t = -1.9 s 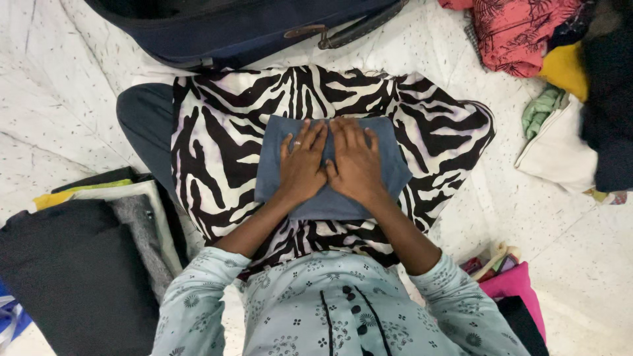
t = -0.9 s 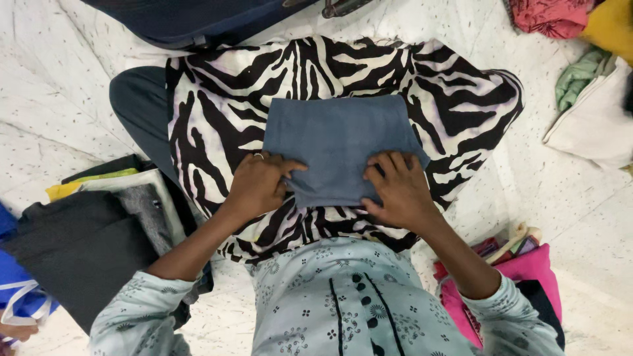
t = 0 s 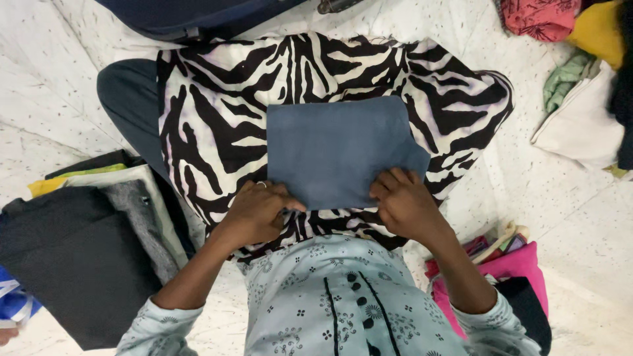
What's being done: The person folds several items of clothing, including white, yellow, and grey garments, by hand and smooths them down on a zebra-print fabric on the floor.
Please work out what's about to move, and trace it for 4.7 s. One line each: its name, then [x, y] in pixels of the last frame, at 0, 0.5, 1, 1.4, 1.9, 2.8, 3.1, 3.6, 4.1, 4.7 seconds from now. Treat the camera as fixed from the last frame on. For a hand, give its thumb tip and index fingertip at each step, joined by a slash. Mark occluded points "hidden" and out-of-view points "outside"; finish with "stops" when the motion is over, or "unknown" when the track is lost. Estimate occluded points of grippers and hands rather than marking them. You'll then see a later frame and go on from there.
folded blue-grey garment: [343, 153] [345, 153] [345, 153] [345, 153] [345, 153] [345, 159] [352, 140] [346, 146] [341, 152] [344, 155]
left hand: [274, 223]/[302, 208] [319, 157]/[324, 113] [287, 162]/[300, 110] [321, 184]/[331, 138] [274, 213]/[306, 187] [298, 129]/[311, 99] [300, 115]/[314, 92] [282, 178]/[316, 163] [270, 206]/[300, 187] [321, 176]/[332, 139]
right hand: [383, 206]/[375, 193] [332, 152]/[335, 108] [395, 135]/[405, 98] [331, 175]/[342, 133] [405, 175]/[403, 144] [369, 134]/[372, 109] [388, 129]/[398, 92] [373, 196]/[375, 171] [381, 212]/[371, 192] [334, 181]/[339, 139]

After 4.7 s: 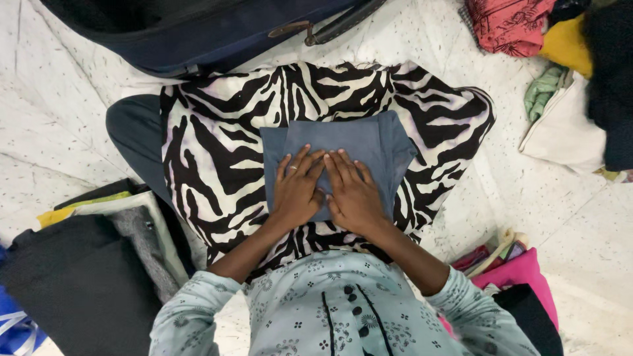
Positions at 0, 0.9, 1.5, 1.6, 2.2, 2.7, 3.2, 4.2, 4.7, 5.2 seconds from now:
folded blue-grey garment: [335, 169] [335, 169] [335, 169] [335, 169] [335, 169] [335, 169] [334, 174] [346, 157] [346, 163] [344, 167]
left hand: [318, 192]/[324, 157] [316, 172]/[322, 134] [290, 165]/[305, 133] [281, 159]/[295, 128] [325, 199]/[335, 162] [282, 173]/[301, 134] [290, 143]/[305, 115] [302, 125]/[307, 112] [288, 200]/[315, 187] [312, 168]/[329, 137]
right hand: [330, 197]/[331, 156] [331, 174]/[332, 137] [368, 143]/[370, 118] [374, 142]/[374, 117] [341, 199]/[348, 161] [389, 150]/[401, 114] [372, 133]/[372, 118] [414, 128]/[419, 115] [395, 203]/[394, 195] [360, 163]/[356, 143]

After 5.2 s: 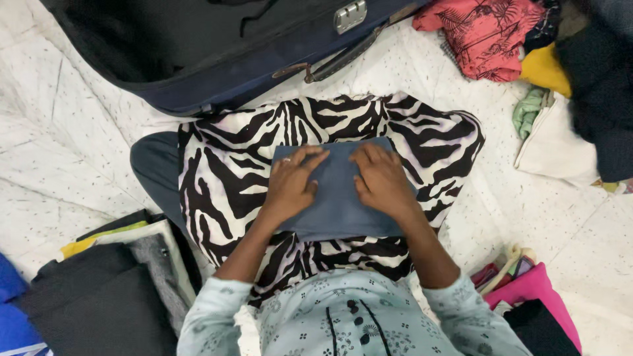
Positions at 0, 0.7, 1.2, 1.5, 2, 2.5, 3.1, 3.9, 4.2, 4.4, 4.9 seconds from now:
left hand: [312, 192]/[327, 162] [297, 240]/[319, 202] [313, 179]/[321, 143] [300, 195]/[316, 160] [280, 234]/[308, 211] [293, 245]/[307, 236] [278, 251]/[300, 242] [316, 232]/[329, 192] [290, 255]/[315, 219] [288, 231]/[303, 186] [306, 181]/[313, 143]
right hand: [357, 184]/[352, 166] [373, 225]/[367, 190] [328, 180]/[328, 147] [356, 171]/[355, 146] [373, 236]/[371, 212] [404, 222]/[402, 212] [398, 228]/[388, 218] [348, 221]/[344, 185] [380, 212]/[380, 178] [382, 188]/[387, 153] [350, 161]/[356, 135]

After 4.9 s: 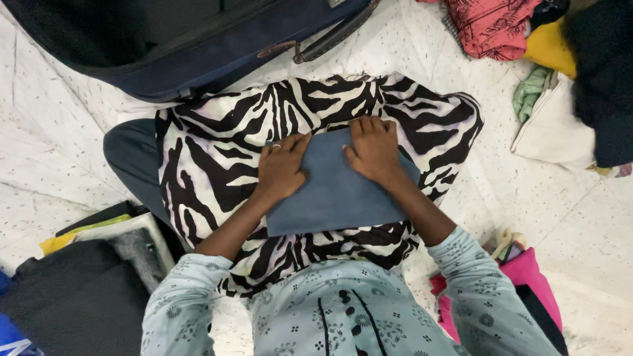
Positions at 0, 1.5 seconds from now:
left hand: [301, 171]/[308, 131] [277, 225]/[296, 216]
right hand: [348, 149]/[353, 123] [361, 235]/[357, 214]

